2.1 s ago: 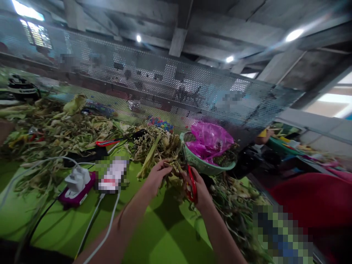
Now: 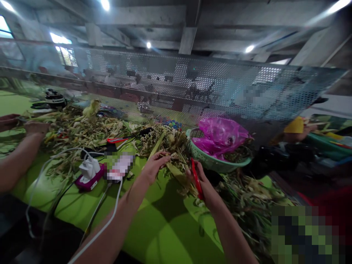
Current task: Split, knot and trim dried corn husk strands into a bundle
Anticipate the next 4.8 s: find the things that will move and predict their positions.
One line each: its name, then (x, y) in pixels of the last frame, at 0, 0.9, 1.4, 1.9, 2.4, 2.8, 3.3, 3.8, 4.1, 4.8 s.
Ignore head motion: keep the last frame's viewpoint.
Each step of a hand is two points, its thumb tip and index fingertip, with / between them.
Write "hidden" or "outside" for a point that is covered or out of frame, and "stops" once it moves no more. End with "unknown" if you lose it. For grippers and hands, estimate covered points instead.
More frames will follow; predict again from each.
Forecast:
red-handled scissors: (195, 173) (183, 180) (183, 180) (183, 179) (183, 180) (192, 173) (186, 173) (190, 170) (188, 171) (185, 174)
thin dried corn husk strand: (177, 163) (169, 162) (168, 162) (168, 162) (168, 163) (175, 168) (175, 172) (178, 172) (177, 171) (174, 169)
left hand: (171, 158)/(169, 157) (165, 156)/(163, 155) (164, 158)/(163, 155) (164, 158)/(164, 156) (164, 158)/(163, 156) (166, 161)/(168, 158) (173, 165)/(171, 160) (178, 170)/(176, 164) (177, 169)/(174, 164) (171, 161)/(167, 156)
right hand: (185, 173)/(187, 162) (175, 179)/(174, 168) (176, 178)/(173, 168) (177, 178)/(175, 169) (173, 176)/(173, 175) (182, 171)/(184, 164) (176, 175)/(182, 165) (180, 174)/(185, 163) (179, 174)/(184, 165) (177, 173)/(181, 165)

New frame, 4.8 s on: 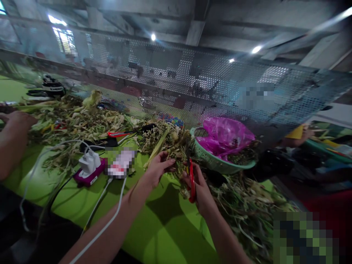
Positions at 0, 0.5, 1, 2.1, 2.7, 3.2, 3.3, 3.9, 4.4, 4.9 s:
red-handled scissors: (191, 174) (190, 178) (189, 178) (196, 174) (203, 166) (208, 167) (202, 167) (222, 167) (220, 167) (216, 166)
thin dried corn husk strand: (179, 168) (180, 168) (180, 169) (182, 167) (186, 170) (187, 174) (184, 174) (190, 171) stops
left hand: (177, 159)/(172, 154) (180, 163)/(175, 156) (180, 163)/(176, 157) (178, 162)/(174, 157) (184, 178)/(183, 169) (184, 179)/(180, 178) (181, 178)/(179, 177) (177, 173)/(175, 173) (181, 169)/(182, 168) (177, 176)/(181, 176)
right hand: (183, 173)/(186, 163) (183, 174)/(184, 161) (182, 173)/(183, 160) (187, 169)/(187, 165) (192, 170)/(198, 161) (195, 170)/(202, 162) (190, 172)/(198, 162) (208, 168)/(217, 162) (205, 168)/(214, 161) (202, 168)/(211, 161)

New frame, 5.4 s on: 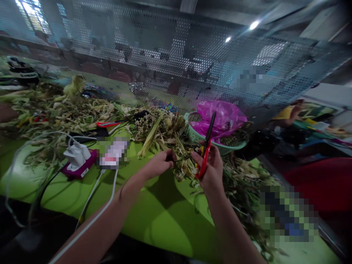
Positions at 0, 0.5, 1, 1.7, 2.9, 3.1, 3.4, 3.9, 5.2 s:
red-handled scissors: (207, 147) (208, 148) (208, 148) (207, 147) (205, 148) (206, 147) (196, 149) (192, 151) (195, 151)
left hand: (171, 166)/(175, 161) (179, 164)/(176, 162) (183, 169)/(177, 163) (177, 166)/(180, 165) (179, 165)/(179, 163) (179, 158)/(181, 158) (182, 160)/(179, 155) (180, 158)/(176, 153) (180, 154)/(178, 152)
right hand: (193, 153)/(203, 143) (194, 153)/(204, 143) (195, 153)/(204, 143) (194, 153)/(204, 143) (192, 154)/(201, 143) (192, 153)/(201, 143) (185, 156)/(192, 145) (181, 158)/(188, 147) (185, 156)/(193, 146)

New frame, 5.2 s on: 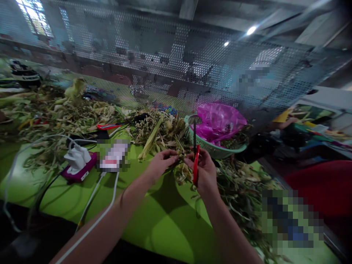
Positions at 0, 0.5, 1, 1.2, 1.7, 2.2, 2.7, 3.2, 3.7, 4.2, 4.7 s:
red-handled scissors: (196, 155) (195, 155) (196, 154) (194, 155) (188, 163) (196, 165) (191, 173) (190, 173) (190, 173) (189, 172) (193, 168)
thin dried corn husk strand: (182, 158) (183, 158) (180, 155) (179, 155) (174, 155) (176, 157) (167, 153) (167, 153) (168, 153) (168, 153) (170, 155)
left hand: (181, 157)/(179, 155) (182, 159)/(179, 157) (176, 153)/(174, 153) (173, 150)/(170, 152) (168, 148)/(167, 148) (168, 148)/(165, 141) (153, 142)/(153, 136) (153, 143)/(156, 137) (151, 144)/(155, 137) (151, 144)/(155, 137) (156, 142)/(155, 136)
right hand: (185, 159)/(194, 149) (186, 159)/(193, 149) (186, 157)/(191, 149) (184, 158)/(189, 148) (177, 165)/(181, 152) (184, 161)/(185, 151) (180, 171)/(177, 160) (179, 173)/(175, 160) (178, 173)/(175, 160) (177, 174)/(175, 162) (180, 167)/(180, 158)

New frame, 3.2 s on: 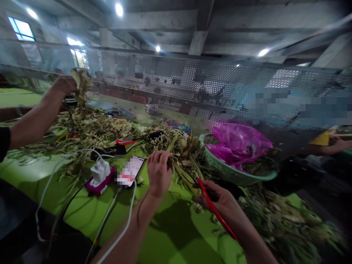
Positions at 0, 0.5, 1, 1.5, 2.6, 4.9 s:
red-handled scissors: (209, 200) (208, 200) (208, 199) (213, 195) (212, 183) (218, 179)
thin dried corn husk strand: (183, 175) (184, 174) (184, 174) (186, 177) (196, 182) (205, 183)
left hand: (168, 162)/(172, 157) (167, 163)/(171, 156) (167, 163)/(172, 156) (172, 161)/(171, 156) (193, 179)/(193, 180) unknown
right hand: (196, 199)/(191, 183) (195, 199)/(191, 183) (195, 200)/(192, 185) (198, 191)/(197, 181) (200, 183)/(206, 173) (206, 180)/(212, 172)

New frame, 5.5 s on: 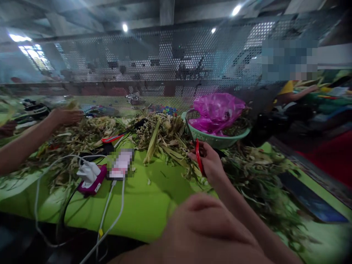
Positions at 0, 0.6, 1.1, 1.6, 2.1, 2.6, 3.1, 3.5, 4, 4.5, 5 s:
red-handled scissors: (197, 150) (199, 149) (197, 153) (191, 154) (190, 154) (191, 155) (189, 155) (189, 155) (188, 155) (188, 154) (187, 157)
thin dried corn husk strand: (188, 155) (188, 154) (184, 156) (180, 156) (180, 157) (177, 156) stops
right hand: (188, 153)/(193, 144) (190, 153)/(194, 143) (187, 154)/(191, 144) (182, 158)/(186, 147) (181, 158)/(186, 147) (181, 159)/(185, 148) (180, 159)/(184, 148) (181, 160)/(183, 149) stops

